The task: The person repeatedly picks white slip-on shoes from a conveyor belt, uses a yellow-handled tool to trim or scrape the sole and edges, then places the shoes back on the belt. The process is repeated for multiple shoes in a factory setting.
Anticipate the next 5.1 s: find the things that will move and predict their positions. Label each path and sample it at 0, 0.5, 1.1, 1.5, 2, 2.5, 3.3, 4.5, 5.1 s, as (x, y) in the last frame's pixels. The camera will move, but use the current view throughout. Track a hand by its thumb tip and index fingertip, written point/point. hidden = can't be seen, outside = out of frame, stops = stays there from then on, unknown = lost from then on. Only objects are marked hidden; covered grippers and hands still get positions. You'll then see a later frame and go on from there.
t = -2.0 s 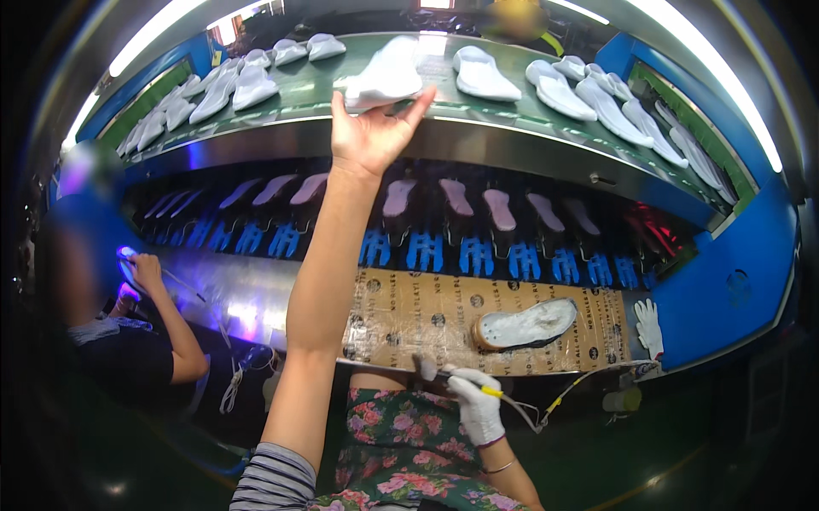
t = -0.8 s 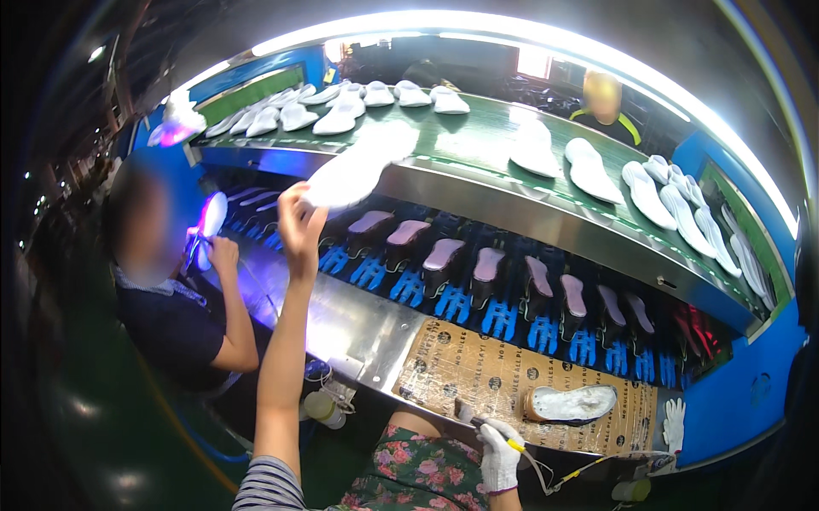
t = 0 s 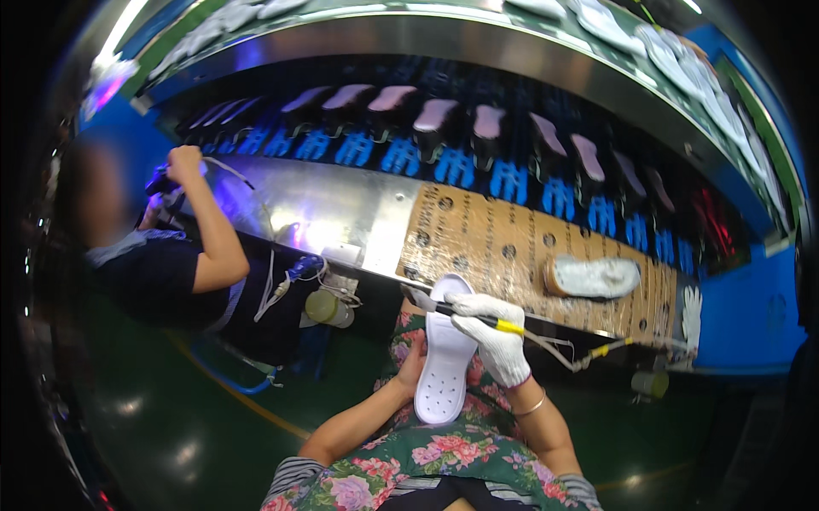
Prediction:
yellow-handled brush tool: (471, 316) (485, 303) (441, 337) (443, 342) (452, 323) (432, 372) (438, 369) (470, 306) (475, 295)
white shoe sole: (445, 351) (451, 303) (437, 301) (419, 293) (414, 272) (407, 260) (445, 250) (422, 313) (453, 301)
left hand: (418, 325)/(456, 328) (404, 289)/(456, 279) (396, 290)/(446, 281) (377, 286)/(430, 277) (348, 270)/(425, 254) (341, 256)/(415, 237) (385, 233)/(462, 256) (381, 310)/(430, 305) (409, 318)/(449, 297)
right hand: (457, 324)/(455, 310) (471, 294)/(466, 276) (438, 330)/(427, 318) (433, 344)/(424, 330) (436, 338)/(431, 327) (418, 367)/(408, 362) (426, 375)/(416, 363) (462, 309)/(462, 293) (465, 300)/(456, 274)

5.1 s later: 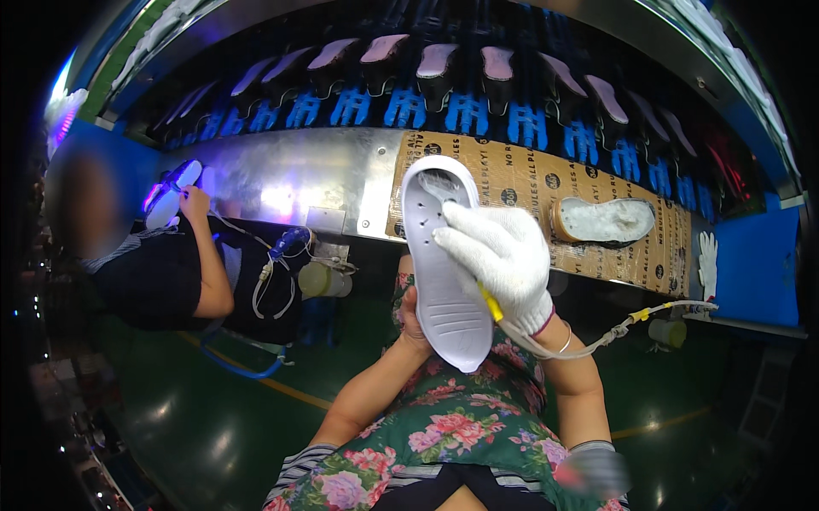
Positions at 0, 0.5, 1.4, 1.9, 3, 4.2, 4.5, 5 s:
yellow-handled brush tool: (468, 255) (431, 280) (434, 282) (427, 328) (439, 348) (442, 325) (497, 203) (449, 290)
white shoe sole: (447, 262) (419, 239) (371, 210) (380, 194) (479, 211) (429, 190) (426, 225) (411, 205)
left hand: (403, 283)/(447, 253) (382, 264)/(430, 236) (335, 235)/(397, 190) (329, 216)/(408, 178) (385, 192)/(473, 209) (352, 194)/(445, 184) (367, 227)/(444, 214) (353, 217)/(430, 203)
right hand: (458, 262)/(442, 234) (426, 284)/(411, 268) (419, 300)/(408, 286) (411, 326)/(398, 320) (429, 352)/(415, 342) (429, 326)/(420, 319) (477, 212)/(469, 201) (431, 310)/(426, 305)

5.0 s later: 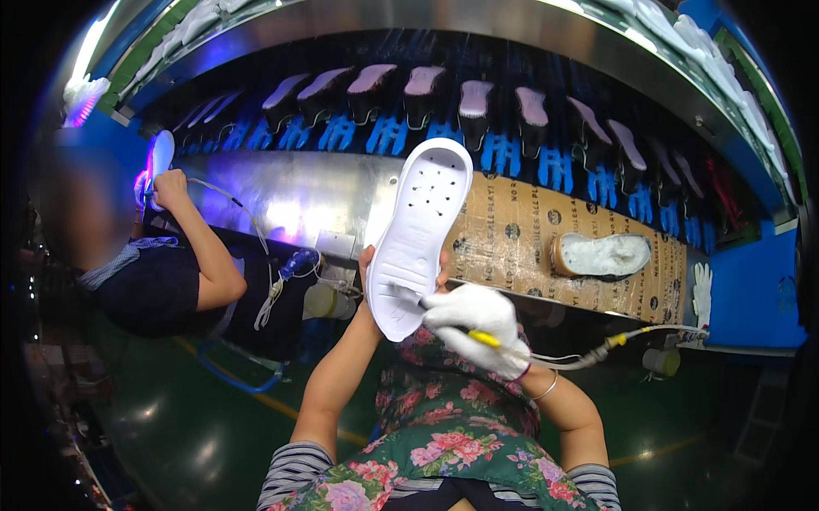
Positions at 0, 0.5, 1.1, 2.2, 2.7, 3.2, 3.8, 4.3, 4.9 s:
yellow-handled brush tool: (450, 319) (533, 316) (515, 304) (531, 288) (481, 304) (486, 291) (478, 295) (459, 312) (467, 294)
white shoe sole: (417, 238) (404, 186) outside outside outside outside outside outside hidden
white shoe sole: hidden outside outside (255, 121) (445, 340) (445, 291) (468, 299) (451, 296) (438, 292)
left hand: (362, 245)/(436, 236) (304, 220)/(439, 174) outside (189, 173)/(175, 169) (428, 297)/(453, 292) (398, 274)/(455, 260) (425, 286)/(480, 271) (415, 284)/(465, 267) (389, 284)/(450, 263)
right hand: (433, 337)/(428, 332) (521, 328)/(526, 312) (506, 303)/(503, 292) (523, 288)/(522, 273) (469, 312)/(468, 296) (471, 306)/(474, 291) (470, 293)/(458, 282) (454, 311)/(448, 303) (456, 309)/(447, 296)

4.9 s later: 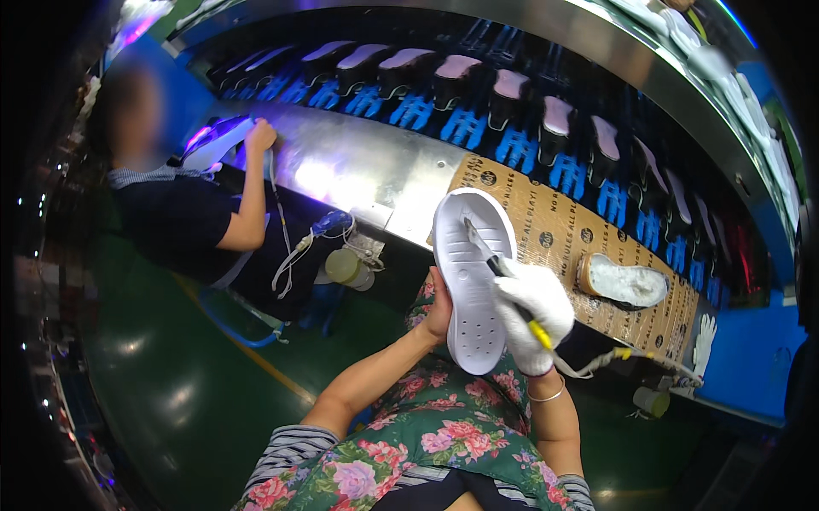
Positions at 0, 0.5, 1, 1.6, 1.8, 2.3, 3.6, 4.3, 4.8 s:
yellow-handled brush tool: (509, 289) (475, 319) (483, 320) (468, 325) (486, 324) (477, 319) (510, 295) (512, 296) (515, 288)
white shoe sole: (475, 281) (462, 263) (442, 243) (438, 216) (436, 213) (464, 205) (480, 194) (466, 278) (492, 289)
left hand: (424, 262)/(486, 257) (406, 248)/(476, 244) (388, 240)/(479, 246) (373, 221)/(473, 235) (373, 214)/(469, 226) (402, 188)/(494, 211) (466, 178)/(506, 182) (435, 282)/(474, 274) (447, 287)/(490, 287)
right hand: (493, 301)/(492, 286) (473, 320)/(464, 308) (466, 327)/(464, 316) (461, 322)/(455, 314) (465, 332)/(464, 321) (462, 324)/(458, 312) (507, 301)/(509, 287) (500, 302)/(506, 289) (504, 283)/(499, 269)

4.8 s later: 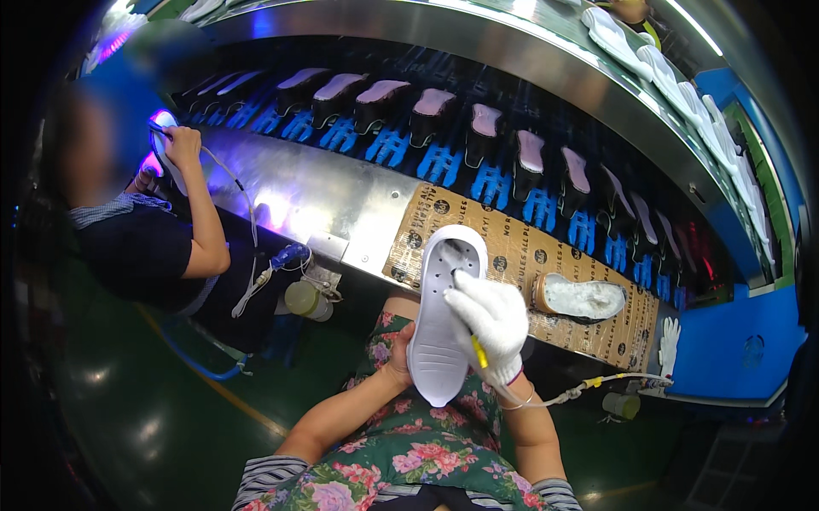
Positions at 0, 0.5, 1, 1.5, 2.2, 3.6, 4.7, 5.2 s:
yellow-handled brush tool: (468, 313) (440, 332) (448, 318) (418, 362) (426, 363) (445, 351) (534, 348) (507, 339)
white shoe sole: (447, 314) (426, 298) (411, 273) (398, 249) (438, 235) (469, 243) (535, 113) (605, 21)
left hand: (403, 316)/(445, 312) (385, 301)/(431, 290) (360, 281)/(423, 264) (351, 263)/(427, 247) (363, 239)/(456, 256) (399, 223)/(477, 243) (401, 57)/(596, 88) (602, 43)/outside
right hand: (457, 309)/(450, 297) (434, 336)/(428, 321) (432, 330)/(426, 315) (409, 365)/(403, 356) (412, 375)/(407, 367) (426, 356)/(425, 348) (528, 354)/(536, 344) (499, 338)/(502, 328)

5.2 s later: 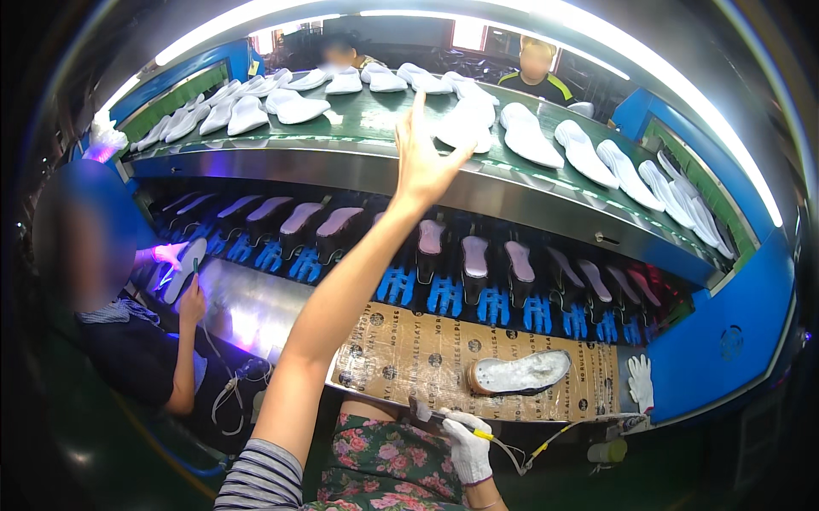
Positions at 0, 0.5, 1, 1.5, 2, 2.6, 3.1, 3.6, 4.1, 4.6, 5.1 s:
yellow-handled brush tool: (453, 423) (452, 422) (447, 416) (458, 404) (486, 393) (401, 403) (391, 395) (366, 430) (388, 423) (366, 437) (368, 451)
white shoe sole: (297, 106) (297, 106) (288, 106) (247, 213) (329, 340) (373, 403) (383, 417) (376, 419) (353, 404) (335, 386) (325, 372)
left hand: (470, 144)/(428, 97) (499, 143)/(457, 79) (346, 122)/(322, 101) (249, 254)/(221, 249) (356, 326)/(349, 306) (342, 388)/(387, 379) (346, 404)/(398, 395) (338, 404)/(385, 394) (312, 391)/(367, 378) (292, 385)/(367, 384) (284, 374)/(353, 368)
right hand: (445, 423)/(447, 414) (445, 423)/(446, 415) (440, 415)/(442, 406) (454, 401)/(454, 390) (482, 390)/(483, 378) (399, 412)/(399, 401) (385, 399)/(375, 387) (368, 433)/(353, 422) (373, 431)/(364, 417) (364, 442)/(353, 432) (362, 456)/(352, 444)

